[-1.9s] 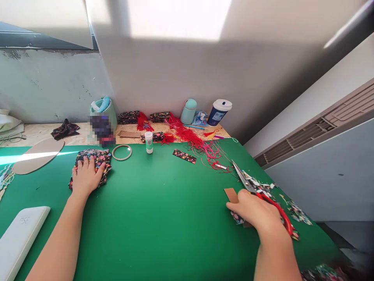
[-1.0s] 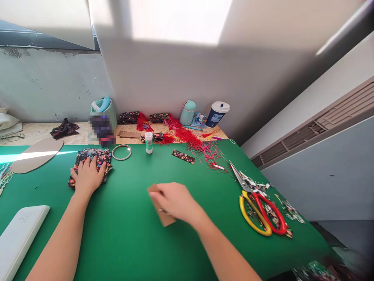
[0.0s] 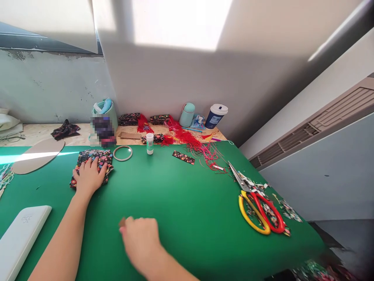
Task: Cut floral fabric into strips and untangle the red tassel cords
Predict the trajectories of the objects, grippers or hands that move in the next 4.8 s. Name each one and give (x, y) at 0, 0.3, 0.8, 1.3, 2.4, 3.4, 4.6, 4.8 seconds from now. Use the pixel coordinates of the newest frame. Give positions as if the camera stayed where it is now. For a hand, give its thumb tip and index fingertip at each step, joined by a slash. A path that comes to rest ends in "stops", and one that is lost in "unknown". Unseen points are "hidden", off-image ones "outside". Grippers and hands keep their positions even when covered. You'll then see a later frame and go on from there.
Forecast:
plain brown cardboard strip: (123, 225) (222, 197) (226, 192) stops
cardboard strip with floral fabric on one side: (183, 158) (183, 158) (182, 157) (179, 165) (157, 186) (170, 173) (165, 174) (164, 180)
black floral fabric strip: (183, 158) (183, 158) (180, 156) hidden (177, 176) (179, 177) (168, 172) (164, 179)
left hand: (105, 163)/(97, 158) (105, 163)/(97, 158) (124, 158)/(116, 142) (165, 178)/(164, 168) (162, 172)/(163, 167) (163, 183)/(161, 180) (169, 176)/(174, 180) (162, 173)/(163, 172)
right hand: (126, 228)/(130, 226) (216, 183)/(221, 188) (183, 161)/(187, 159) (183, 163)/(181, 169) (175, 166)/(174, 165) (175, 165)/(176, 170) (173, 169)/(172, 161) (167, 182)/(165, 169)

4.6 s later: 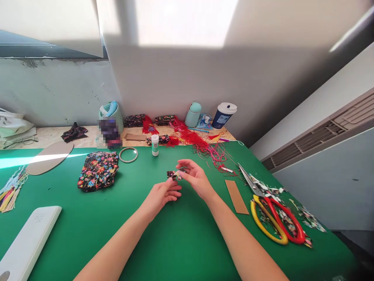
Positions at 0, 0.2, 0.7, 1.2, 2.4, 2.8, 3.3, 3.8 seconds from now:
black floral fabric strip: (175, 175) (170, 182) (152, 193) (154, 190) (161, 186) (177, 178) (178, 180) (174, 177)
left hand: (175, 179)/(180, 183) (168, 175)/(169, 175) (154, 173)/(149, 170) (151, 173)/(152, 161) (157, 178)/(154, 159) (170, 187)/(165, 164) (178, 191)/(178, 184) (156, 174)/(173, 176)
right hand: (180, 172)/(179, 163) (173, 185)/(171, 171) (171, 202)/(173, 201) (160, 199)/(168, 196) (168, 191)/(171, 189) (183, 169)/(182, 168) (183, 170)/(187, 169) (176, 174)/(176, 168)

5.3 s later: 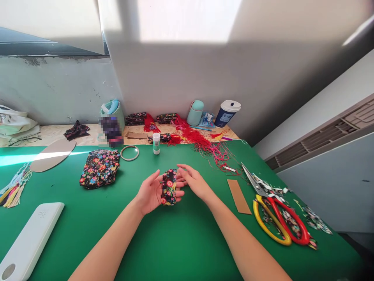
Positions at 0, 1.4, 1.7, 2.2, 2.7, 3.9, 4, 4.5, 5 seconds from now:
black floral fabric strip: (169, 187) (176, 184) (176, 183) (178, 184) (177, 183) (178, 185) (179, 187) (181, 190) (181, 190)
left hand: (162, 172)/(176, 174) (174, 193)/(170, 204) (179, 193)/(174, 204) (180, 190)/(174, 204) (172, 193)/(169, 205) (172, 201)/(180, 197) (174, 205)/(181, 201) (180, 213)/(186, 202) (179, 212)/(186, 204)
right hand: (177, 169)/(175, 167) (182, 171)/(179, 167) (182, 170)/(179, 168) (183, 170)/(179, 167) (181, 170)/(179, 168) (180, 173)/(181, 173) (180, 174)/(180, 173) (180, 179)/(174, 177) (181, 185)/(175, 173)

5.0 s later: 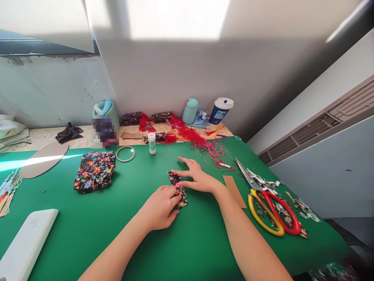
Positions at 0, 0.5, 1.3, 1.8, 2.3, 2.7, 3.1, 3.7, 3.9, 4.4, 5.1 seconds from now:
left hand: (177, 211)/(183, 202) (179, 197)/(182, 192) (180, 199)/(173, 174) (180, 199)/(171, 174) (181, 201)/(172, 169) (181, 202)/(177, 173) (181, 202)/(177, 175) stops
right hand: (178, 184)/(171, 172) (183, 203)/(171, 173) unknown

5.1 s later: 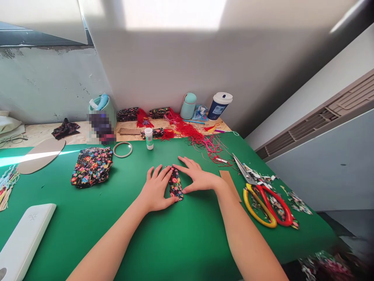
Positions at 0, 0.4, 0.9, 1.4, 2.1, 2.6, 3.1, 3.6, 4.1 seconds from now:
black floral fabric strip: (176, 184) (176, 184) (176, 184) (176, 184) (175, 184) (175, 183) (174, 184) (160, 185) (161, 191)
left hand: (179, 199)/(175, 170) (178, 198)/(174, 170) (178, 198)/(173, 170) (179, 199)/(173, 169) (175, 199)/(169, 166) (176, 196)/(169, 168) (174, 198)/(168, 168) (160, 196)/(153, 166) (165, 196)/(162, 171)
right hand: (183, 193)/(173, 165) (180, 200)/(171, 166) stops

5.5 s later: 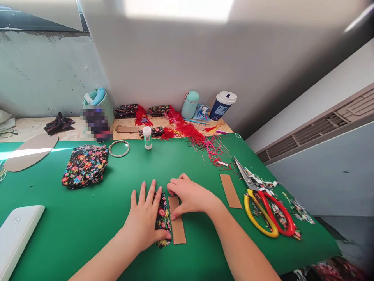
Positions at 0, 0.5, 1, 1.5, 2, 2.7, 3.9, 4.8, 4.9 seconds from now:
tangled bunch of red tassel cords: (210, 146) (210, 146) (210, 146) (210, 146) (210, 146) (209, 146) (174, 161) stops
right hand: (171, 219)/(176, 199) (172, 219)/(176, 200) (171, 219)/(176, 200) (171, 220)/(176, 200) (171, 219)/(175, 200) (195, 149)/(208, 140) (180, 182)/(172, 170) (168, 183)/(164, 167) (168, 183)/(165, 166)

